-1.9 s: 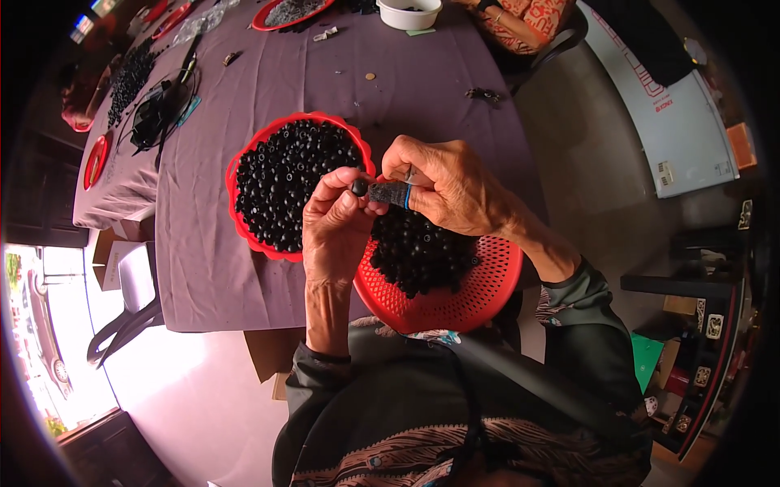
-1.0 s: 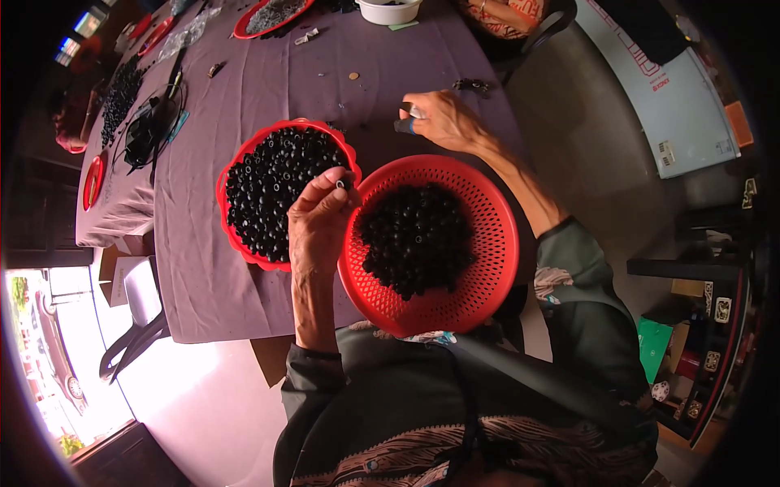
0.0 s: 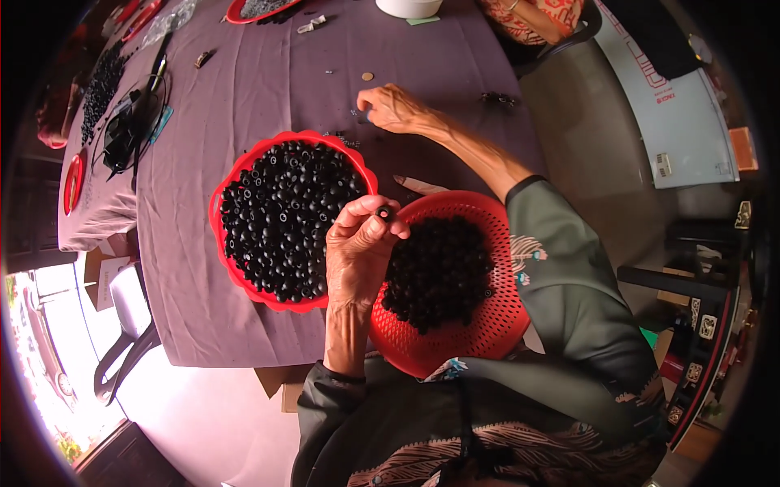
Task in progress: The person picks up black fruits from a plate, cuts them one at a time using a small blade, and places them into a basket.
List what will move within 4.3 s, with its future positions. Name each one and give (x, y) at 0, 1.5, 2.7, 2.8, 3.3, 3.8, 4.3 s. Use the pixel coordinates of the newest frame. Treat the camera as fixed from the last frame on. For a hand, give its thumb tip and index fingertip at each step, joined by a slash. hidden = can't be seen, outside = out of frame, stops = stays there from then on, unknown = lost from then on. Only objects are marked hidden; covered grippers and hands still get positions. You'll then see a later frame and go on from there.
small black fruit: (385, 213) (404, 229) (377, 231) (377, 229) (385, 231) (413, 257) (426, 270)
left hand: (374, 220)/(378, 197) (391, 231)/(394, 213) (365, 238)/(371, 217) (364, 237)/(369, 214) (372, 236)/(373, 218) (400, 261)/(398, 236) (416, 279)/(411, 251)
right hand: (375, 114)/(367, 111) (445, 223)/(409, 225) (387, 133)/(379, 125) (386, 135)/(380, 127) (433, 205)/(410, 201) (473, 234)/(436, 242) (456, 265)/(441, 251)

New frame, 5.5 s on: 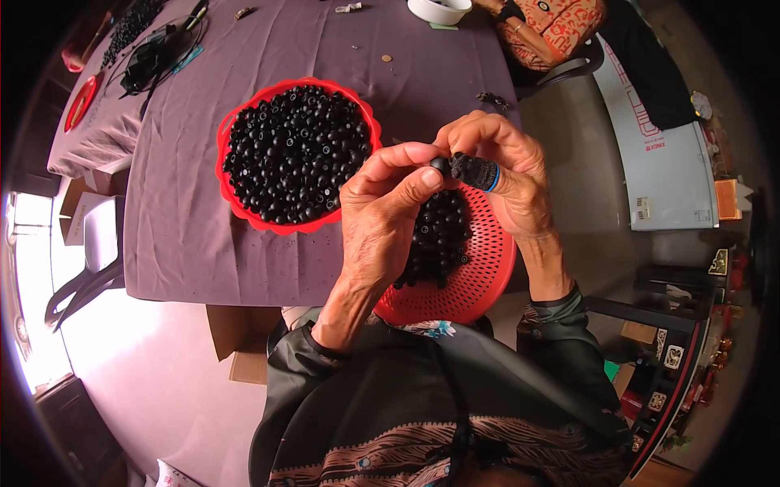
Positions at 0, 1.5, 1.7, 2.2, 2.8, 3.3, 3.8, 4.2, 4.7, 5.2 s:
small black fruit: (440, 167) (438, 167) (438, 169) (439, 171) (441, 172) (443, 173) (437, 173) (430, 172) (422, 185) (417, 186)
left hand: (434, 172)/(429, 149) (422, 172)/(424, 155) (423, 173)/(425, 155) (419, 174)/(423, 157) (428, 180)/(424, 164) (430, 182)/(424, 165) (428, 185)/(420, 167) (422, 179)/(414, 163) (419, 193)/(417, 181) (414, 195)/(415, 182)
right hand: (472, 171)/(458, 151) (462, 179)/(459, 150) (463, 184)/(458, 154) (459, 173)/(452, 157) (471, 183)/(461, 154) (471, 190)/(460, 152) (469, 188)/(453, 157) (447, 186)/(442, 162) (441, 202)/(437, 177) (448, 194)/(439, 170)

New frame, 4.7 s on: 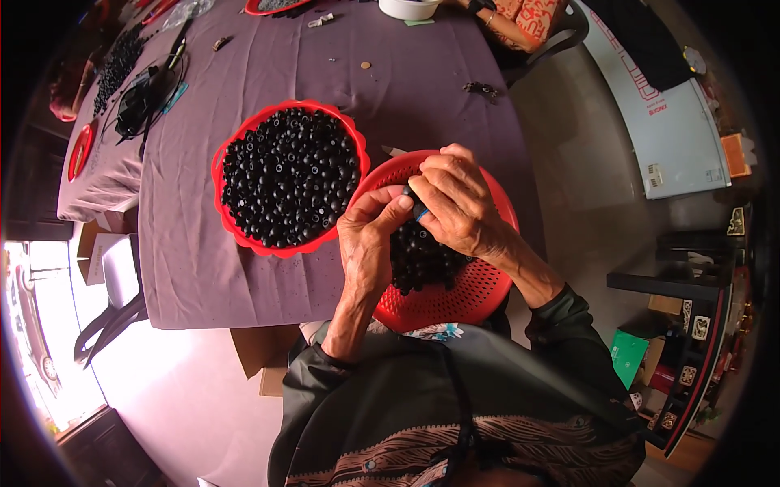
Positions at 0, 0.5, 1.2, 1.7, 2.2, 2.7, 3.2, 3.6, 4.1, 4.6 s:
small blade with taped handle: (395, 151) (395, 151) (410, 143) (419, 153) (428, 161) (424, 163) (426, 186) stops
small black fruit: (408, 192) (404, 193) (367, 186) (402, 189) (381, 192) (390, 191) (401, 193) (401, 195) (401, 202) (403, 203)
left hand: (406, 200)/(403, 189) (402, 203)/(402, 189) (358, 192)/(363, 180) (405, 204)/(403, 183) (385, 201)/(376, 173) (392, 203)/(384, 169) (387, 197)/(393, 172) (387, 203)/(393, 181) (387, 204)/(394, 181) (389, 204)/(399, 184)
right hand: (431, 206)/(419, 183) (437, 196)/(422, 175) (416, 152)/(421, 141) (408, 175)/(414, 167) (437, 180)/(428, 183) (432, 180)/(422, 175) (425, 207)/(431, 184) (421, 213)/(411, 177) (426, 207)/(437, 184) (420, 213)/(432, 191)

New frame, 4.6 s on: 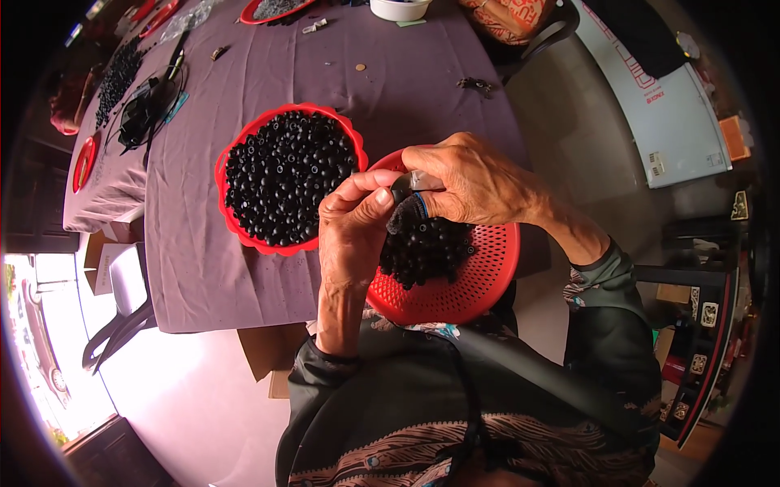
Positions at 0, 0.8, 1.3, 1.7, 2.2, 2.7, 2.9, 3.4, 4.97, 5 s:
small blade with taped handle: (420, 181) (427, 192) (430, 187) (424, 189) (426, 182) (431, 193) (441, 187) (443, 193) (406, 171) (407, 172)
small black fruit: (399, 192) (411, 199) (410, 200) (408, 202) (401, 199) (405, 190) (416, 196) hidden hidden hidden
left hand: (385, 194)/(394, 175) (396, 197)/(406, 184) (393, 196)/(403, 181) (393, 196)/(403, 183) (382, 196)/(393, 179) (391, 188)/(398, 173) (405, 198)/(408, 186) (378, 213)/(375, 202) (368, 187)/(370, 162) (370, 188)/(372, 163)
right hand: (417, 203)/(427, 181) (413, 212)/(445, 186) (413, 220)/(448, 183) (408, 219)/(443, 182) (408, 218)/(444, 177) (423, 212)/(445, 188) (426, 207)/(450, 184) (434, 218)/(445, 197) (396, 185)/(411, 166) (399, 187)/(413, 168)

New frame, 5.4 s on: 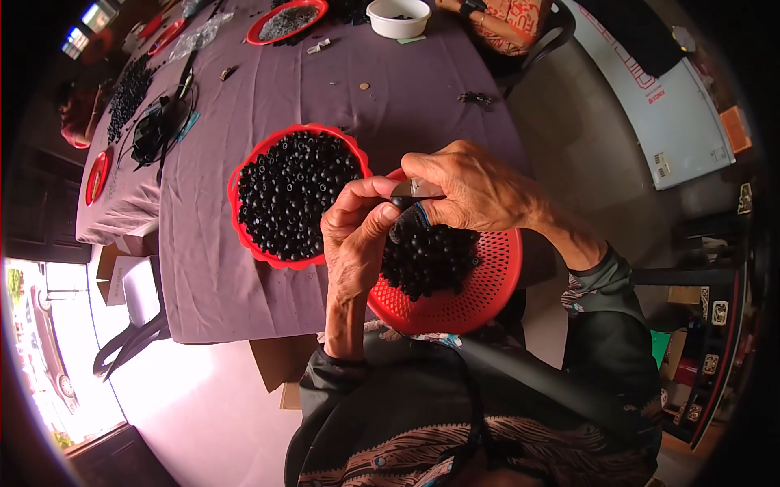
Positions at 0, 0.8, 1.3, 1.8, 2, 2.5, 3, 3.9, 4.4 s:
small blade with taped handle: (418, 189) (420, 191) (423, 197) (430, 204) (431, 195) (426, 198) (426, 204) (424, 191) (422, 191)
left hand: (394, 209)/(394, 185) (393, 202)/(398, 186) (397, 206)/(403, 190) (404, 206)/(408, 192) (397, 205)/(405, 189) stops
right hand: (418, 214)/(433, 183) (423, 209)/(435, 186) (426, 212)/(442, 191) (429, 217)/(449, 196) (427, 209)/(444, 193) (418, 224)/(445, 191) (424, 212)/(437, 198) (408, 223)/(442, 184) (408, 220)/(441, 185)

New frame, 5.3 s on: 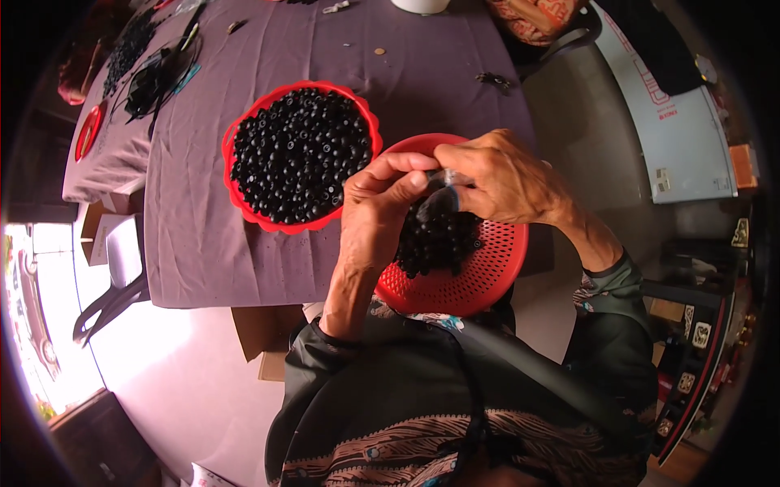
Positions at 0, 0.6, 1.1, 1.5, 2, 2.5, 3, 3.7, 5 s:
small blade with taped handle: (450, 178) (455, 179) (435, 191) (395, 159) (444, 126) (430, 148) (432, 155) (432, 160) (442, 166)
small black fruit: hidden hidden hidden (367, 149) (393, 162) (406, 164) (411, 164) (417, 167) (426, 171)
left hand: (417, 174)/(424, 162) (334, 184)/(330, 171) (305, 165)/(303, 155) (346, 149)/(355, 135) (383, 163)/(396, 146) (387, 157)/(397, 144) (395, 161)/(401, 144) (403, 165)/(409, 148) (408, 167)/(416, 153)
right hand: (436, 199)/(465, 173) (444, 203)/(460, 182) (424, 215)/(437, 191) (401, 167)/(384, 147) (416, 154)/(431, 136) (426, 161)/(433, 145) (430, 179)/(445, 154) (432, 179)/(447, 158) (431, 182)/(460, 164)

